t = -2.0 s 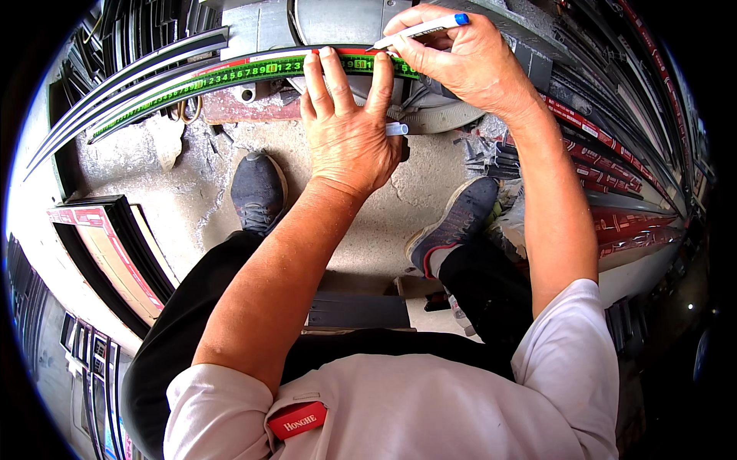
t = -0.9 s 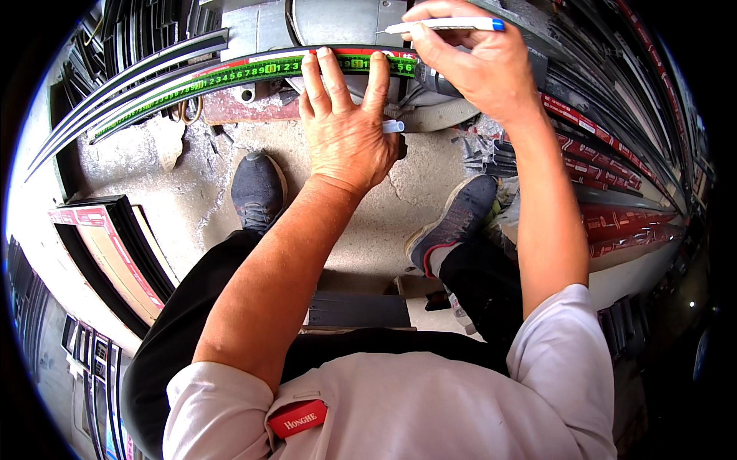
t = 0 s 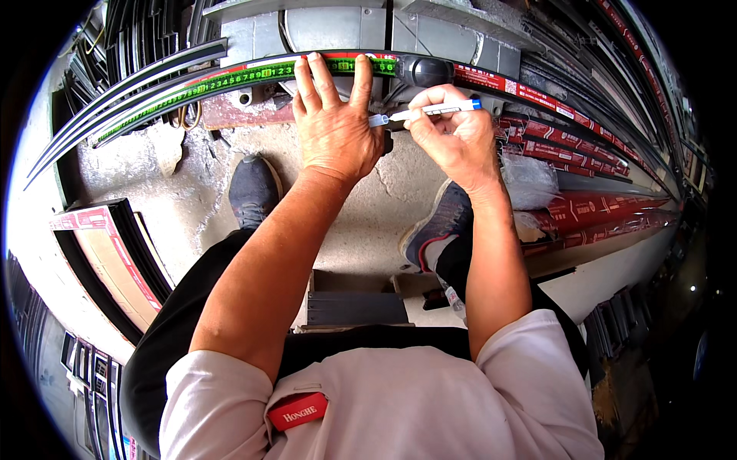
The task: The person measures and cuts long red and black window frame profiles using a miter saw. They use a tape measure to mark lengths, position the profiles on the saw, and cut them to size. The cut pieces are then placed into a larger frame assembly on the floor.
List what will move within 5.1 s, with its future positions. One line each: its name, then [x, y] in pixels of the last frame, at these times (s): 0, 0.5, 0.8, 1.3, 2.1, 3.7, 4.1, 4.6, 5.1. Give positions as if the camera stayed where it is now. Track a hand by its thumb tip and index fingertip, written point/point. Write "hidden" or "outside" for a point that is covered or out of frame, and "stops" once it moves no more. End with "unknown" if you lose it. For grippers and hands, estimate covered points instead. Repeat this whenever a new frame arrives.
white marker with blue end: [438, 109] [416, 111] [414, 106] [463, 145] hidden [422, 147] stops
green tape measure with black case: [428, 71] [428, 74] [426, 73] [424, 68] [412, 68] [384, 168] [383, 182] stops
translucent marker cap: [378, 120] [379, 121] [377, 119] [433, 142] hidden hidden hidden hidden hidden
long red and black profiles: [472, 75] [472, 75] [472, 75] [472, 75] [472, 75] [413, 66] [423, 69] [424, 72] [414, 66]
left hand: [373, 117]/[368, 55] [378, 118]/[369, 55] [382, 117]/[365, 57] [369, 112]/[363, 51] [365, 115]/[361, 54] [198, 97]/[191, 85] [196, 96]/[191, 85] [194, 99]/[188, 87] [194, 90]/[187, 79]
right hand: [410, 115]/[413, 110] [391, 116]/[392, 117] [385, 110]/[386, 116] [446, 135]/[441, 145] [386, 70]/[418, 48] [374, 176]/[392, 154] [473, 122]/[468, 130] [540, 95]/[526, 101] [539, 92]/[537, 94]

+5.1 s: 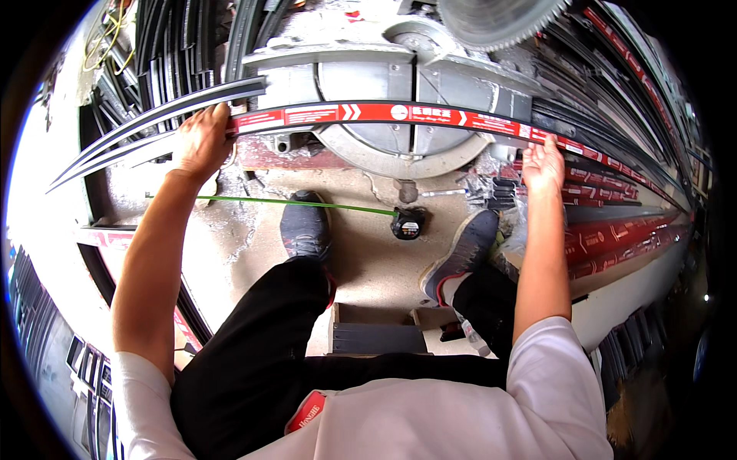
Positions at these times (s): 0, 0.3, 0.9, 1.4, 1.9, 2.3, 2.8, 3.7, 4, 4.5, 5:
long red and black profiles: [435, 115] [445, 105] [448, 114] [450, 114] [439, 107] [445, 93] [453, 86] stops
long black strip: [147, 117] [147, 117] [147, 117] [128, 127] [140, 118] stops
left hand: [230, 129]/[223, 118] [235, 118]/[228, 107] [238, 108]/[221, 96] [205, 95]/[203, 82] [253, 124]/[237, 108] [267, 105]/[239, 97] [277, 93]/[246, 85] [284, 94]/[259, 51] [278, 94]/[261, 54] [286, 94]/[262, 56] [280, 96]/[246, 78]
right hand: [549, 131]/[547, 132] [556, 126]/[551, 128] [556, 131]/[552, 131] [556, 131]/[553, 132] [554, 125]/[549, 125] [559, 117]/[554, 117] [561, 112]/[557, 113] stops

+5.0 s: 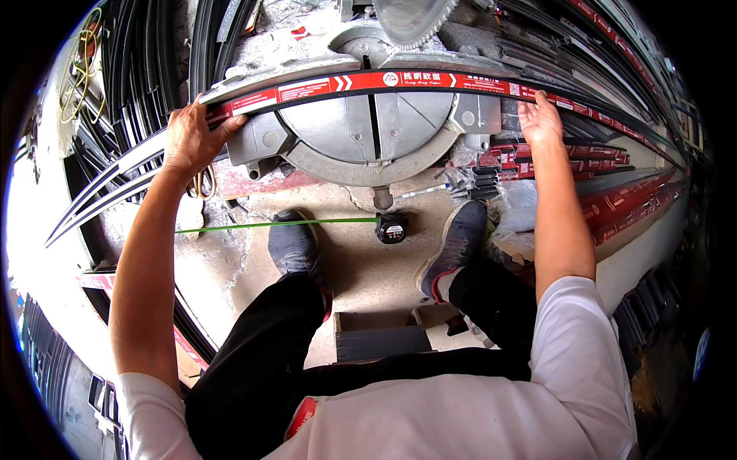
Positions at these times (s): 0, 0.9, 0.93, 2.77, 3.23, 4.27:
long red and black profiles: [421, 79] [422, 79] [421, 79] [394, 79] [367, 79] [365, 80]
miter saw with teal handle: [373, 58] [373, 58] [373, 58] [459, 38] [451, 87] [445, 97]

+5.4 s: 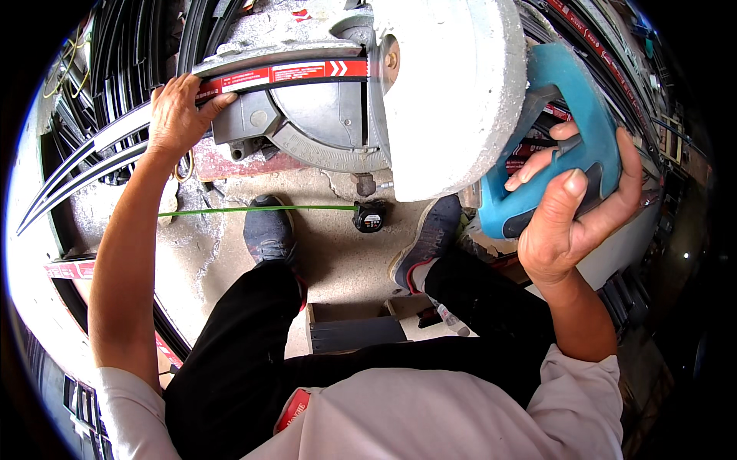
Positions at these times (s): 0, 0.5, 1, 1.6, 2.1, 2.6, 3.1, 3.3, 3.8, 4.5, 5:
long red and black profiles: [357, 69] [357, 69] [357, 69] [357, 68] [357, 69] [355, 69] [356, 69] [356, 69] [358, 68] [593, 144] [593, 144]
miter saw with teal handle: [438, 92] [437, 92] [435, 93] [437, 91] [438, 90] [434, 92] [435, 93] [433, 92] [431, 92] [449, 68] [471, 83]
left hand: [235, 98]/[199, 94] [234, 98]/[198, 94] [234, 99]/[197, 94] [235, 98]/[199, 93] [235, 98]/[199, 93] [235, 98]/[199, 93] [235, 98]/[199, 94] [234, 97]/[199, 94] [232, 97]/[199, 94] [215, 98]/[193, 93] [219, 96]/[192, 90]
right hand: [572, 172]/[617, 126] [570, 175]/[616, 125] [568, 174]/[618, 126] [572, 168]/[620, 122] [572, 169]/[616, 124] [565, 175]/[611, 127] [564, 175]/[612, 130] [561, 175]/[609, 130] [554, 169]/[607, 130] [516, 167]/[569, 126] [507, 170]/[568, 136]

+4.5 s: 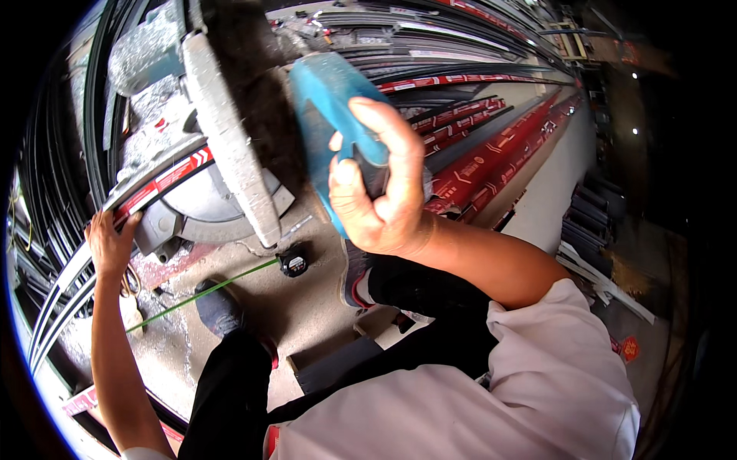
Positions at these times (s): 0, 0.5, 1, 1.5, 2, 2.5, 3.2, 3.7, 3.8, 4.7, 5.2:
miter saw with teal handle: [228, 138] [228, 142] [239, 144] [251, 143] [253, 143] [253, 134] [248, 85] [231, 72] [223, 77] [221, 84] [221, 84]
short red and black profile: [155, 186] [150, 189] [158, 181] [156, 183] [155, 182] [155, 182] [129, 220] [134, 316] [137, 330] [134, 296] [111, 298]
short red and black profile: hidden hidden hidden hidden hidden hidden hidden [142, 317] [146, 331] [135, 289] [106, 293]
left hand: [132, 216]/[115, 218] [135, 213]/[114, 216] [138, 212]/[117, 215] [140, 210]/[118, 215] [142, 207]/[119, 216] [144, 207]/[119, 212] [132, 240]/[113, 251] [148, 325]/[130, 331] [152, 340]/[135, 345] [136, 320]/[121, 312] [141, 312]/[152, 300]
right hand: [333, 171]/[353, 107] [329, 178]/[352, 117] [335, 182]/[350, 129] [341, 182]/[360, 133] [341, 182]/[364, 135] [337, 189]/[356, 149] outside unknown

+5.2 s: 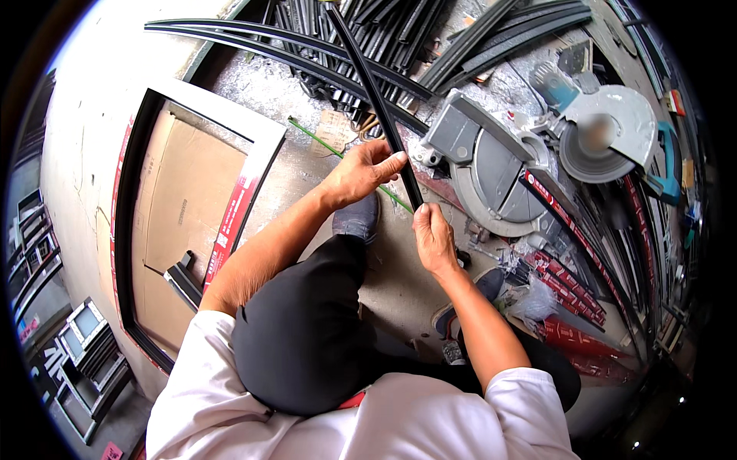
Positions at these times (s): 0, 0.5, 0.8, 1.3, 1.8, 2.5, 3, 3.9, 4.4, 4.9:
short red and black profile: [380, 115] [321, 90] [281, 93] [254, 108] [228, 139] [187, 128] [204, 126] [220, 117] [211, 119] [209, 119]
short red and black profile: [383, 109] [360, 81] [328, 69] [286, 70] [289, 61] [294, 87] [294, 100] [296, 105] [292, 109] [291, 111]
left hand: [404, 155]/[404, 161] [334, 111]/[343, 119] [283, 102]/[295, 102] [245, 113]/[213, 99] [216, 142]/[212, 136] [185, 114]/[199, 123] [190, 107]/[202, 113] [195, 103]/[209, 110] [195, 111]/[218, 112] [195, 109]/[217, 112]
right hand: [423, 205]/[419, 214] [380, 170]/[388, 180] [344, 158]/[355, 163] [318, 162]/[330, 159] [331, 139]/[343, 130] [337, 177]/[355, 177] [337, 183]/[354, 182] stops

